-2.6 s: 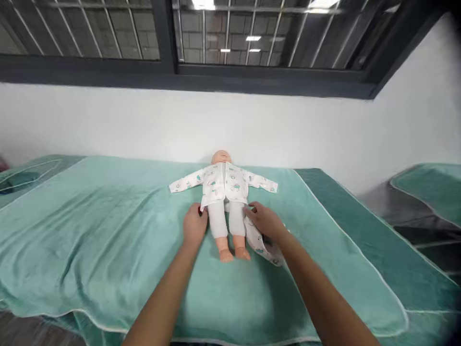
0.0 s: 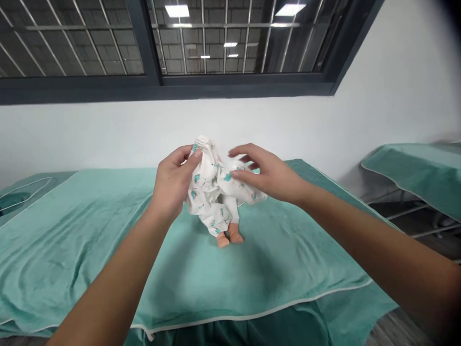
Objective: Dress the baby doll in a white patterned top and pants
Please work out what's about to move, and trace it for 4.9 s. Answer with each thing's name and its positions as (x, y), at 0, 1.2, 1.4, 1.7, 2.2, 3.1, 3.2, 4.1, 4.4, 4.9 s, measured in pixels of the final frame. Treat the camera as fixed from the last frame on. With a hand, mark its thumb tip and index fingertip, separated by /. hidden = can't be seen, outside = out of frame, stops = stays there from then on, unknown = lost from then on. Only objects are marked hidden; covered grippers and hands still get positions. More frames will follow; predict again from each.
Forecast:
white patterned baby pants: (218, 186) (220, 219) (226, 228) (217, 216) (223, 223) (232, 250) (234, 250) (229, 230) (236, 234) (232, 227)
left hand: (203, 149)/(203, 152) (219, 179)/(223, 178) (231, 200)/(234, 195) (223, 187)/(230, 184) (228, 197)/(226, 190) (239, 228)/(242, 225) (242, 228)/(244, 223) (243, 200)/(242, 197) (248, 214)/(249, 206) (236, 201)/(237, 196)
right hand: (234, 171)/(229, 157) (223, 200)/(222, 210) (232, 171)/(222, 182) (227, 205)/(224, 220) (229, 198)/(218, 200) (247, 231)/(240, 224) (249, 230)/(241, 223) (246, 198)/(243, 200) (252, 194)/(247, 202) (244, 218)/(234, 210)

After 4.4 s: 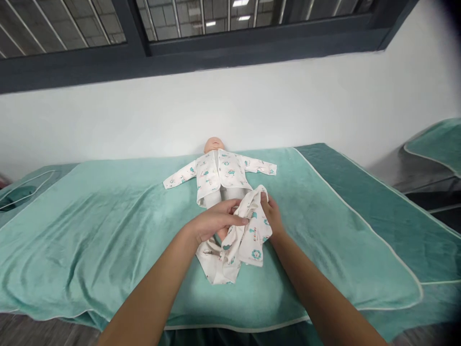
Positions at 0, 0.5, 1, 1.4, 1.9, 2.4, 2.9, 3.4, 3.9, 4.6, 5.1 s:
white patterned baby pants: (239, 238) (234, 229) (238, 242) (239, 239) (245, 238) (240, 229) (232, 214) (229, 213) (227, 215) (230, 210) (225, 214)
left hand: (252, 222)/(254, 209) (239, 201)/(240, 195) (240, 242)/(247, 215) (235, 227)/(248, 206) (245, 234)/(246, 204) (231, 211)/(240, 195) (223, 198)/(222, 188) (217, 193)/(215, 187) (207, 189)/(206, 194) (229, 203)/(222, 198) (211, 191)/(206, 189)
right hand: (260, 191)/(253, 200) (247, 224)/(238, 210) (252, 214)/(259, 210) (250, 210)/(253, 205) (250, 210)/(249, 210) (251, 201)/(252, 200) (247, 194)/(244, 179) (218, 194)/(220, 195) (221, 205)/(217, 197) (227, 182)/(226, 184) (223, 210)/(214, 200)

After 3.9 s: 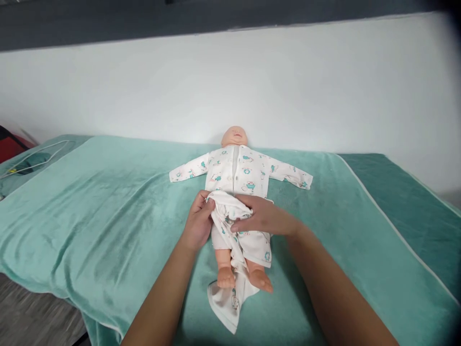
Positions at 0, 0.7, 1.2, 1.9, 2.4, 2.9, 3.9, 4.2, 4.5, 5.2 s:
white patterned baby pants: (236, 240) (242, 233) (234, 237) (237, 230) (237, 234) (238, 230) (240, 234) (238, 232) (236, 234) (255, 273)
left hand: (216, 199)/(214, 202) (242, 223)/(234, 210) (221, 202)/(214, 197) (233, 209)/(228, 202) (232, 208)/(226, 203) (232, 207)/(226, 203) (239, 219)/(231, 202) (229, 211)/(228, 205) (226, 214)/(224, 209) (246, 283)/(241, 284)
right hand: (231, 226)/(227, 212) (244, 194)/(242, 195) (233, 232)/(222, 213) (239, 200)/(237, 196) (233, 212)/(228, 203) (238, 199)/(240, 198) (237, 205)/(234, 198) (233, 210)/(228, 203) (235, 218)/(227, 207) (242, 235)/(238, 232)

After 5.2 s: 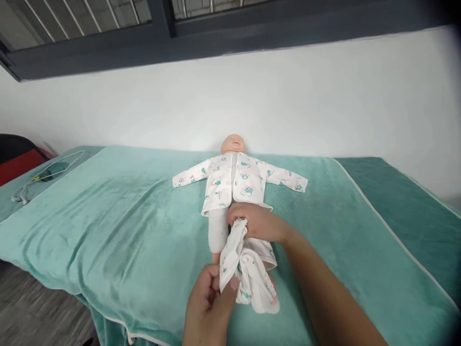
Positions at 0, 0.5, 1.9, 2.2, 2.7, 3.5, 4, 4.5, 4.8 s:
white patterned baby pants: (247, 266) (240, 272) (227, 248) (228, 252) (229, 252) (226, 247) (227, 242) (228, 236) (229, 235)
left hand: (236, 271)/(234, 276) (213, 291)/(212, 296) (205, 210)/(206, 209) (202, 221)/(201, 221) (217, 259)/(214, 281) (200, 213)/(201, 224) (205, 247)/(207, 260) (201, 235)/(203, 240) (204, 232)/(204, 237)
right hand: (237, 233)/(233, 230) (234, 239)/(232, 237) (229, 231)/(233, 232) (229, 231)/(231, 231) (226, 229)/(228, 226) (227, 230)/(233, 228) (230, 215)/(232, 218) (227, 214)/(233, 217) (225, 212)/(233, 217)

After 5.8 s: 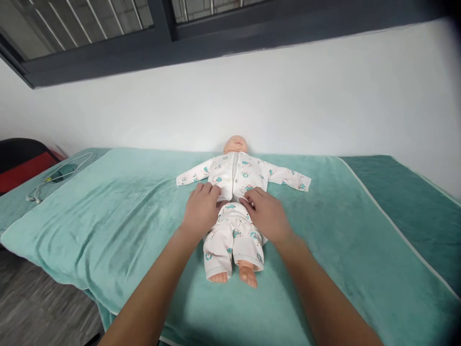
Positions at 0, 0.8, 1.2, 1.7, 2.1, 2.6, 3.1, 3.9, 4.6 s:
white patterned baby pants: (233, 238) (233, 238) (233, 238) (233, 238) (233, 238) (232, 239) (231, 239) (232, 223) (235, 226)
left hand: (223, 201)/(221, 197) (180, 190)/(180, 195) (181, 192)/(178, 194) (178, 197)/(175, 193) (197, 200)/(197, 198) (207, 220)/(207, 222) (206, 217)/(205, 217) (211, 183)/(210, 188) (214, 196)/(214, 194)
right hand: (244, 198)/(246, 204) (255, 190)/(259, 198) (307, 199)/(305, 208) (309, 207)/(311, 210) (267, 220)/(267, 222) (261, 223)/(257, 220) (260, 225)/(264, 229) (253, 183)/(258, 191) (254, 196)/(254, 193)

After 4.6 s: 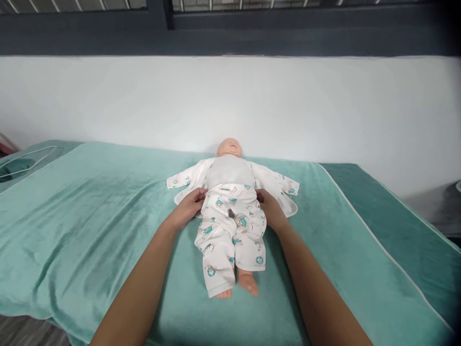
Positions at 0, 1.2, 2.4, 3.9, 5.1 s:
white patterned baby pants: (231, 231) (223, 230) (228, 232) (232, 223) (231, 217)
left hand: (211, 200)/(210, 198) (206, 192)/(203, 187) (210, 180)/(210, 182) (217, 160)/(215, 164) (209, 171)/(215, 166)
right hand: (250, 200)/(250, 197) (248, 194)/(244, 192) (247, 190)/(253, 190) (242, 163)/(243, 169) (253, 171)/(250, 168)

